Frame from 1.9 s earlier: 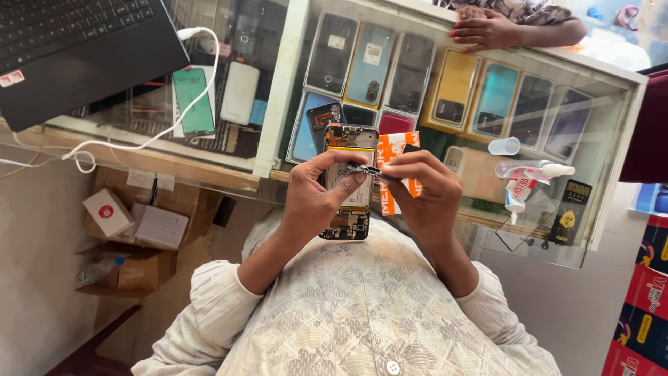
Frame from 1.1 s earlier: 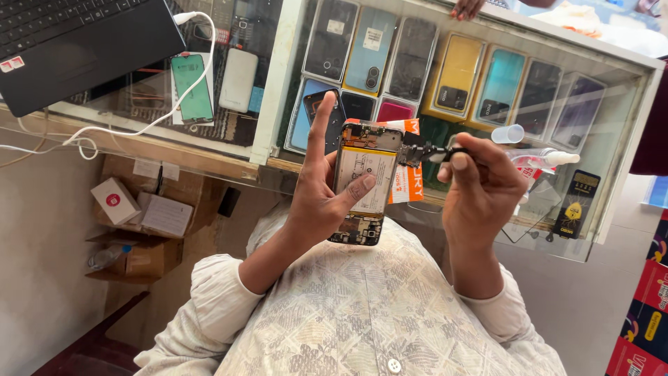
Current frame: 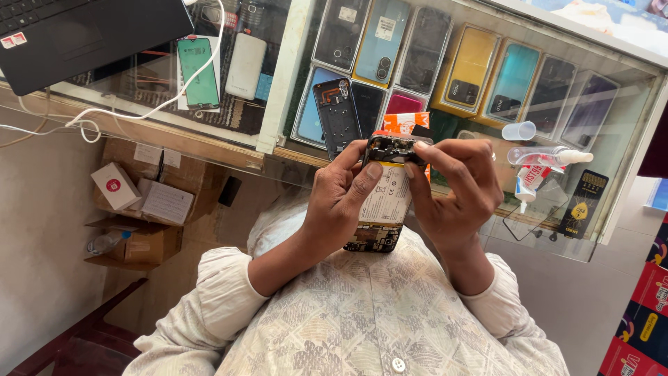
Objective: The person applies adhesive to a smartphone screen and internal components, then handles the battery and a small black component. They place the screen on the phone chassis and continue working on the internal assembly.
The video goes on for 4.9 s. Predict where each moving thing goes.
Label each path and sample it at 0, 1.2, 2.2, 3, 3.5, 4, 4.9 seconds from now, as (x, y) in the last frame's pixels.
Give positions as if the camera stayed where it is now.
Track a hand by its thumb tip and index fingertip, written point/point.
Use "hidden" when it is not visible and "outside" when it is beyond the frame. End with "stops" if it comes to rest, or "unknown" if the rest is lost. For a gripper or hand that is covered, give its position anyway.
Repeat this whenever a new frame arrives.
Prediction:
opened phone chassis with white battery: (384, 194) (392, 206) (389, 211) (389, 215) (381, 209) (319, 190) (349, 205)
small black speaker module: (395, 149) (404, 166) (404, 169) (404, 171) (416, 184) (444, 165) (379, 180)
left hand: (379, 167)/(388, 150) (387, 174)/(400, 171) (380, 183)/(398, 174) (382, 178)/(397, 180) (369, 179)/(386, 174) (287, 150)/(310, 150) (330, 162)/(351, 167)
right hand: (406, 160)/(422, 146) (413, 178)/(432, 162) (414, 179)/(432, 161) (408, 182)/(427, 166) (430, 190)/(447, 183) (451, 176)/(467, 174) (404, 185)/(408, 172)

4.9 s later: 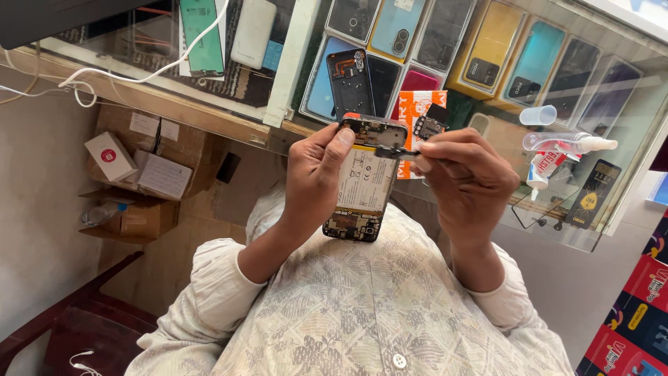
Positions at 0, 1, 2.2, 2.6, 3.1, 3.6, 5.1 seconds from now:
opened phone chassis with white battery: (364, 179) (366, 178) (337, 168) (320, 173) (370, 190) (377, 203) (383, 188)
small black speaker module: (398, 153) (389, 134) (433, 129) (426, 129) (412, 138) (399, 154) (443, 132)
left hand: (347, 131)/(367, 139) (349, 135)/(373, 143) (311, 122)/(334, 131) (291, 130)/(314, 136) (346, 146)/(371, 142) (362, 165)/(383, 152) (374, 152)/(384, 146)
right hand: (424, 159)/(430, 145) (392, 146)/(406, 126) (448, 125)/(436, 123) (437, 127)/(430, 118) (399, 145)/(424, 140) (386, 165)/(393, 152) (446, 141)/(447, 128)

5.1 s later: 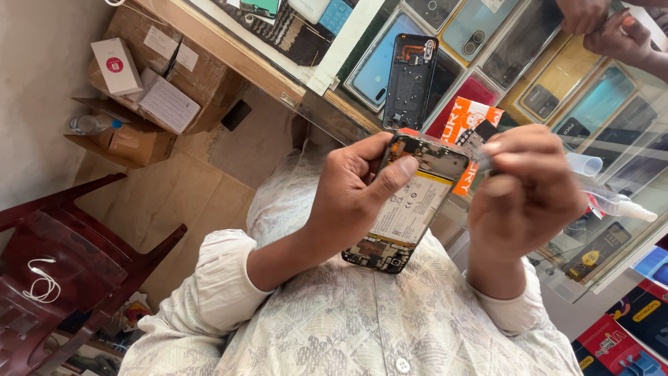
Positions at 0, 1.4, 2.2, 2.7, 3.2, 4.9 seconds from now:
opened phone chassis with white battery: (407, 204) (329, 153) (380, 178) (390, 201) (356, 198) outside
small black speaker module: (482, 159) (421, 180) (429, 157) (439, 162) (439, 162) hidden
left hand: (410, 163)/(421, 159) (314, 102)/(329, 94) (379, 128)/(391, 118) (374, 168)/(383, 160) (340, 154)/(353, 150) outside
right hand: (496, 178)/(500, 162) (418, 180)/(425, 175) (444, 167)/(439, 158) (408, 231)/(403, 224) (374, 225)/(373, 220) unknown

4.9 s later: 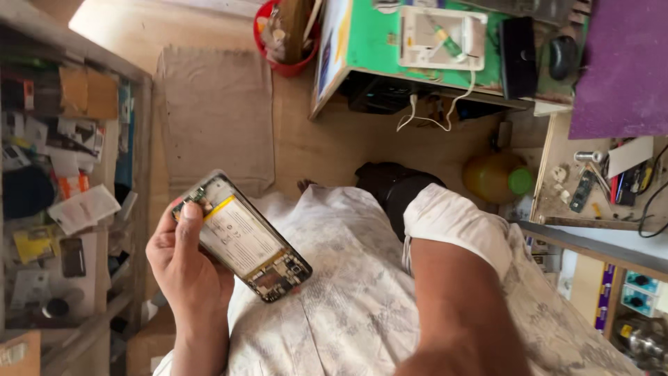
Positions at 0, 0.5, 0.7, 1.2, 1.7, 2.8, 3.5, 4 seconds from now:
opened phone chassis with white battery: (241, 236) (307, 210) (324, 195) (363, 189) (363, 230) (134, 346) outside outside
left hand: (189, 209)/(201, 200) (271, 168)/(280, 165) (295, 149)/(303, 145) (350, 141)/(356, 139) (347, 186)/(354, 182) (75, 370)/(80, 348) outside outside

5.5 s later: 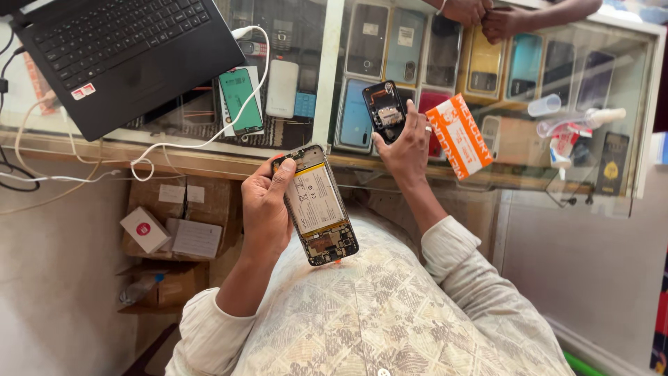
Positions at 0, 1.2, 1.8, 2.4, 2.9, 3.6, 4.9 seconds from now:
opened phone chassis with white battery: (316, 205) outside outside outside outside outside outside
black phone back cover: (387, 112) outside outside outside stops
black motherboard shield plate: (388, 114) outside outside outside stops
left hand: (287, 164)/(299, 160) (484, 366)/(483, 368) outside outside outside outside outside
right hand: (367, 129)/(413, 86) outside outside outside outside outside outside

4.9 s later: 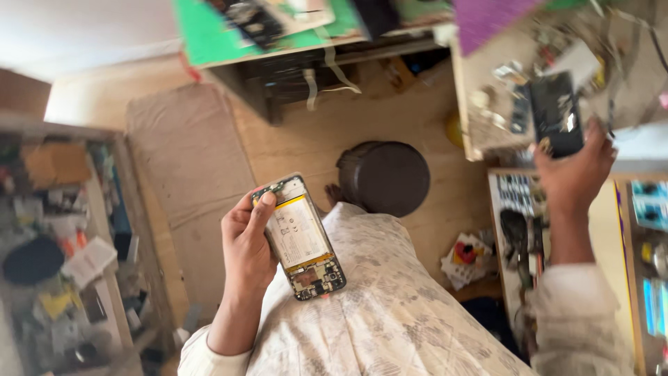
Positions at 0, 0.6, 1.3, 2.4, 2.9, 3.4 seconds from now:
opened phone chassis with white battery: (299, 237) (108, 351) outside outside outside outside
black phone screen panel: (554, 114) (132, 192) outside outside outside outside
left hand: (266, 197)/(278, 193) (50, 343)/(72, 322) outside outside outside outside
right hand: (534, 149)/(590, 119) (182, 210)/(140, 166) outside outside outside outside

